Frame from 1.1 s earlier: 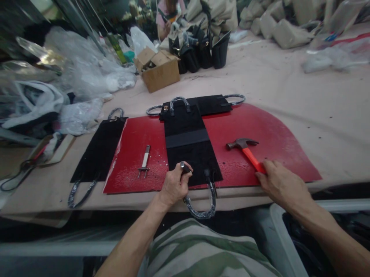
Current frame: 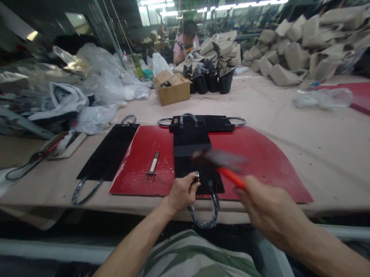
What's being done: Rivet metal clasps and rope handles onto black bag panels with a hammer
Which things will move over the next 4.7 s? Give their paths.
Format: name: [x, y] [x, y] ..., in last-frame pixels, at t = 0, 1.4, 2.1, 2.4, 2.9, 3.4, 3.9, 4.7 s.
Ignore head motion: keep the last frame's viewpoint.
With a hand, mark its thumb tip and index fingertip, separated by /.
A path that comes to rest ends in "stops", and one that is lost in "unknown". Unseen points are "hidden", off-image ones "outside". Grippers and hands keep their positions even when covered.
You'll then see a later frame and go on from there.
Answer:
claw hammer with orange and black handle: [243, 185] [253, 183] [253, 183] [252, 189] [281, 173] [280, 185] [251, 180] [251, 181]
flat steel chisel punch: [197, 177] [192, 178] [197, 178] [200, 177] [201, 175] [202, 176] [201, 176] [170, 157]
left hand: [197, 183]/[200, 179] [197, 180]/[199, 178] [200, 182]/[203, 179] [201, 182]/[205, 180] [201, 182]/[204, 180] [201, 182]/[204, 180] [201, 182]/[204, 180] [172, 163]/[171, 163]
right hand: [248, 187]/[251, 196] [209, 189]/[210, 172] [230, 185]/[229, 176] [251, 193]/[253, 194] [263, 175]/[266, 190] [260, 194]/[269, 204] [247, 178]/[248, 180] [206, 194]/[205, 174]

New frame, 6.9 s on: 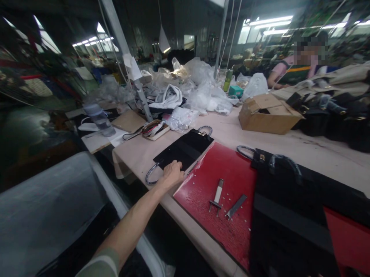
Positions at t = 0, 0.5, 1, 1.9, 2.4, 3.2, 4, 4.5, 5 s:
thin round steel hole punch: hidden hidden [190, 165] [289, 266] [285, 269] [289, 275] outside outside outside
left hand: [182, 172]/[182, 170] [190, 167]/[189, 168] [190, 166]/[188, 167] [313, 274]/[294, 258] outside/[300, 275] outside outside outside outside

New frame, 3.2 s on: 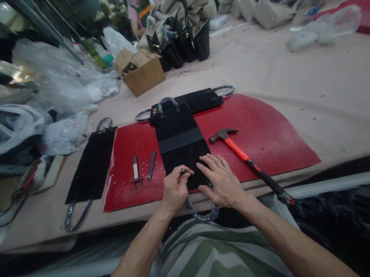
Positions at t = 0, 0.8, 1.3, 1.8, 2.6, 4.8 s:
claw hammer with orange and black handle: [248, 160] [245, 162] [270, 161] [243, 200] [252, 158] [252, 158]
black bag panel with rope handles: [182, 142] [182, 142] [182, 142] [182, 142] [182, 142] outside
thin round steel hole punch: [184, 172] [190, 173] [192, 170] [191, 171] [173, 168] [159, 163]
left hand: [186, 172]/[191, 172] [190, 177]/[196, 175] [191, 176]/[196, 176] [191, 176]/[197, 174] [180, 170]/[183, 170] outside
right hand: [201, 185]/[197, 165] [247, 167]/[252, 168] [248, 172]/[251, 178] [244, 197]/[256, 204] [206, 188]/[203, 167] outside

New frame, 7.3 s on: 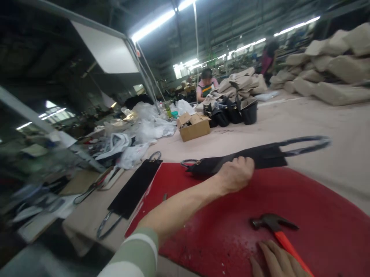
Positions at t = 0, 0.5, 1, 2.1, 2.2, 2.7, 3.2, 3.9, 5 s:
black bag panel with rope handles and clasp: [237, 161] [233, 173] [228, 190] [215, 198] stops
two-pronged steel punch: [165, 198] [165, 198] [165, 198] [165, 198] [165, 198] [161, 206] [155, 207] [164, 222] [185, 231]

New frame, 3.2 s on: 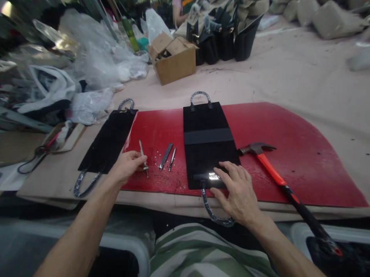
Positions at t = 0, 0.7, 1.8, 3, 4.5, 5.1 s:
claw hammer with orange and black handle: [282, 183] [282, 183] [282, 183] [282, 183] [261, 203] [281, 185]
two-pronged steel punch: [143, 156] [156, 169] [180, 171] [187, 166] [200, 165] [190, 167]
left hand: [150, 157]/[145, 160] [168, 171]/[170, 166] [192, 172]/[195, 170] [195, 176]/[198, 173] stops
right hand: [215, 185]/[215, 170] [213, 184]/[214, 169] [214, 185]/[214, 170] [217, 187]/[217, 172] [274, 215]/[284, 224] [274, 186]/[274, 183]

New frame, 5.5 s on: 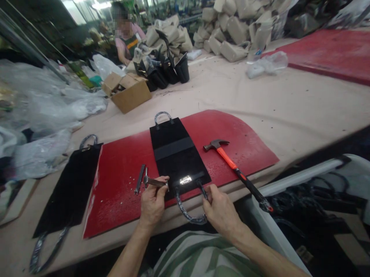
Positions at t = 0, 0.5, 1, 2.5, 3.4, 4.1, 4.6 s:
black bag panel with rope handles and clasp: [175, 150] [184, 154] [184, 153] [166, 157] [166, 157] [163, 156] [162, 154]
two-pronged steel punch: [157, 183] [157, 182] [163, 179] [170, 168] [168, 168] [173, 166] [183, 170]
left hand: [165, 185]/[167, 182] [168, 184]/[169, 181] [173, 182]/[174, 180] [180, 171]/[182, 170] [179, 172]/[181, 170] [181, 173]/[184, 169] [187, 177]/[189, 174]
right hand: [207, 199]/[204, 195] [204, 213]/[201, 200] [207, 187]/[203, 187] [190, 185]/[187, 186] [189, 189]/[191, 196] [187, 188]/[189, 191] [207, 185]/[204, 185]

